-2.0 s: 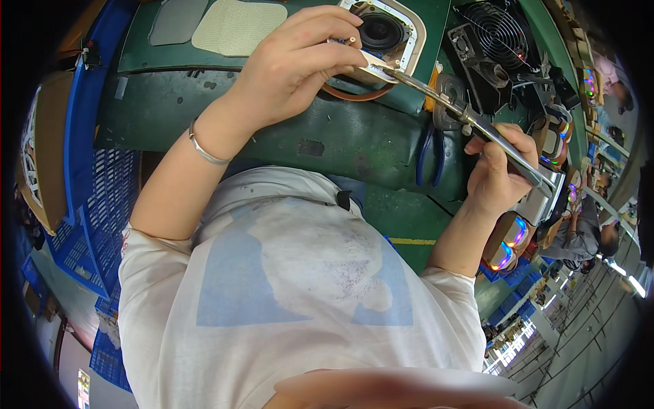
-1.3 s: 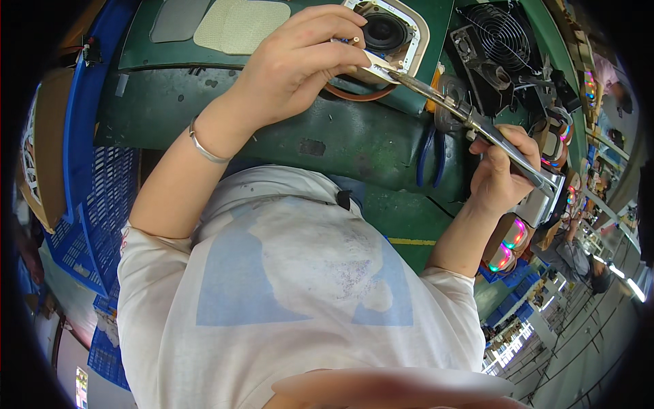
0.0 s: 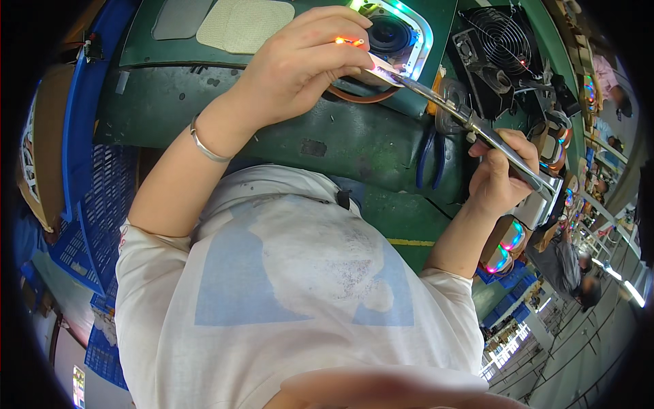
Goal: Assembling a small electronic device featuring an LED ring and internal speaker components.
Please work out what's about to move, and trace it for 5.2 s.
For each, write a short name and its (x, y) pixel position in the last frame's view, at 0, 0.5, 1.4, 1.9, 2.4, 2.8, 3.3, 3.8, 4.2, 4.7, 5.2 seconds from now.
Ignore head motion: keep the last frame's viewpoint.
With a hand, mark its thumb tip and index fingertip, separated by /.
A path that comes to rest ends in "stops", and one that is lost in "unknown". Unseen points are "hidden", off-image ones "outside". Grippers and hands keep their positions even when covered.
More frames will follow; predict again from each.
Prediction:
soldering iron with feed tube: (484, 133) (500, 135) hidden hidden (569, 244) (565, 211) (567, 205) (570, 202) (571, 198) (569, 196) (569, 170)
thin solder wire: hidden hidden hidden hidden hidden hidden hidden hidden hidden (448, 329) (234, 223)
right hand: (491, 153)/(502, 131) (514, 161)/(521, 142) (568, 205)/(567, 196) (563, 198)/(564, 192) (579, 231)/(581, 224) (570, 211)/(568, 205) (567, 213)/(566, 205) (567, 215)/(565, 208) (567, 209)/(567, 201) (565, 209)/(566, 200) (554, 185)/(561, 174)

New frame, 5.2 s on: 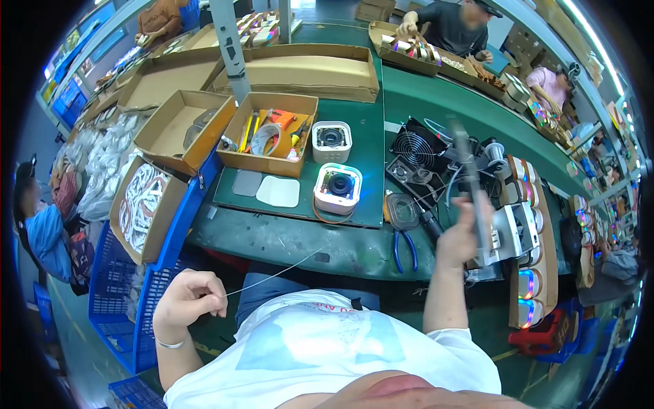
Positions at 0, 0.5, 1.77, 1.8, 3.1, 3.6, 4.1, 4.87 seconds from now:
soldering iron with feed tube: (472, 184) (387, 177) (413, 221) (411, 221) (417, 242) (418, 233) (398, 216) (393, 212)
thin solder wire: (274, 276) (293, 257) (355, 239) (355, 238) (343, 252) (349, 236) (354, 233) (355, 235)
left hand: (223, 305)/(216, 308) (211, 286)/(202, 291) (285, 220)/(305, 215) (285, 221)/(305, 221) (281, 215)/(287, 220) (311, 221)/(308, 219) (319, 210)/(314, 209) (324, 207)/(317, 207)
right hand: (467, 202)/(473, 192) (378, 200)/(390, 187) (409, 236)/(419, 226) (408, 237)/(417, 226) (416, 256)/(424, 245) (417, 241)/(424, 228) (409, 215)/(407, 211) (397, 209)/(396, 206)

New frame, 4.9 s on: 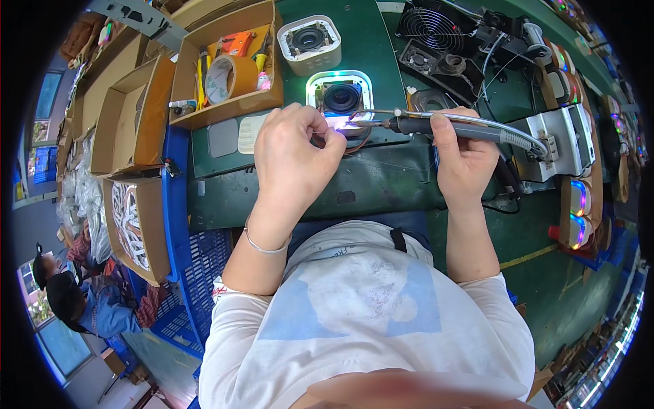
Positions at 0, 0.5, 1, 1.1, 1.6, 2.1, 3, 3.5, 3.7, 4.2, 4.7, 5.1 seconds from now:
soldering iron with feed tube: (429, 126) (428, 126) (427, 126) (427, 126) (431, 127) (432, 125) (433, 128) (440, 130) (440, 128) stops
thin solder wire: (380, 164) (387, 163) (383, 165) (382, 166) (378, 168) (368, 175) (362, 176) (361, 177) (317, 143) (325, 139) (315, 133) (327, 127)
right hand: (434, 120)/(432, 115) (434, 122)/(431, 117) (434, 120)/(432, 118) (434, 121)/(432, 118) (441, 120)/(437, 116) (441, 119)/(437, 115) (449, 127)/(446, 117) (449, 133)/(451, 118) (455, 132)/(457, 118) (458, 129)/(455, 121) (452, 126)/(451, 118) (461, 125)/(459, 119)

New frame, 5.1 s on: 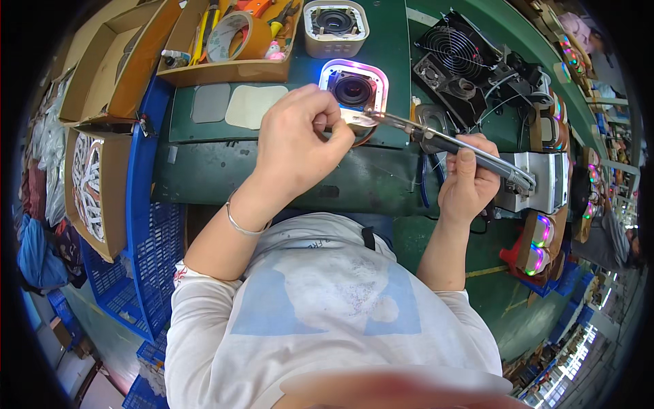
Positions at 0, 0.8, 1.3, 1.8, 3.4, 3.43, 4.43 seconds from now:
soldering iron with feed tube: (450, 144) (516, 135) (505, 122) (495, 118) (501, 125) stops
thin solder wire: (354, 120) (452, 187) stops
left hand: (338, 126)/(326, 128) (372, 213)/(379, 206) (359, 191)/(361, 186) (358, 189)/(362, 184) (326, 181)/(333, 179) (326, 181)/(333, 179) (308, 184)/(314, 181)
right hand: (465, 148)/(463, 141) (529, 137)/(521, 139) (520, 121)/(507, 122) (510, 115)/(496, 122) (439, 175)/(431, 175) (425, 180)/(419, 180) (419, 176)/(412, 182)

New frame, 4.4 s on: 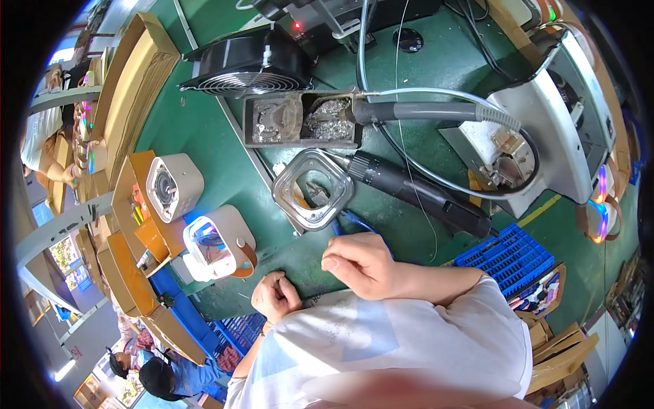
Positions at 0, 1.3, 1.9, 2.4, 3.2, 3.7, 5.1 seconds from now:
beige speaker housing with LED ring and brown strap: (220, 243) (220, 243) (256, 303) (273, 294) (273, 306) stops
black electric screwdriver: (414, 191) (414, 191) (414, 191) (436, 155) (514, 211) (301, 404) outside
round black speaker driver: (207, 238) (207, 238) (250, 301) (266, 290) (271, 300) stops
left hand: (279, 278)/(279, 275) (294, 286)/(293, 286) (293, 310)/(235, 273) (307, 300)/(260, 277) (227, 239)/(224, 240) (244, 274)/(239, 277) (275, 297)/(270, 297)
right hand: (327, 261)/(328, 265) (259, 248)/(234, 200) (291, 311)/(252, 280) (489, 174)/(450, 178) (584, 258)/(574, 222) outside/(330, 363) outside/(243, 386)

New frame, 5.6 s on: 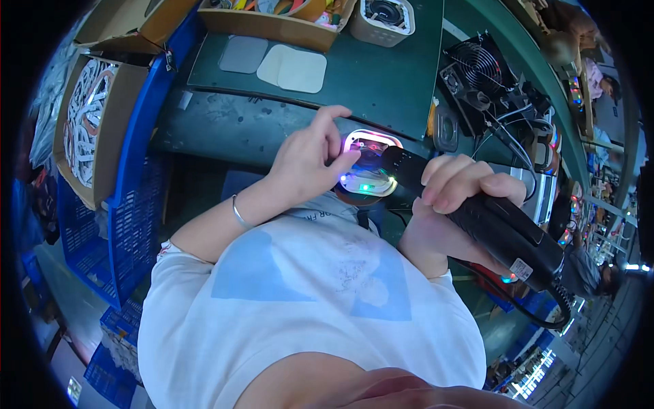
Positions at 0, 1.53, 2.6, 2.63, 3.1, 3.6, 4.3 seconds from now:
beige speaker housing with LED ring and brown strap: (368, 166) (369, 163) (386, 157) (387, 156) (373, 146) (374, 201) (354, 154)
black electric screwdriver: (478, 212) (471, 209) (372, 289) stops
round black speaker driver: (368, 155) (368, 156) (401, 152) (405, 151) (395, 144) (383, 136) (378, 155)
left hand: (353, 159)/(350, 118) (347, 168)/(351, 134) (387, 191)/(382, 127) (389, 191)/(382, 129) (360, 139)/(407, 165) (348, 164)/(380, 169) (337, 159)/(339, 131)
right hand: (515, 291)/(495, 185) (549, 299)/(526, 194) (411, 148)/(415, 138) (421, 146)/(425, 134) (412, 151)/(398, 127) (394, 160)/(382, 123) (372, 178)/(382, 134)

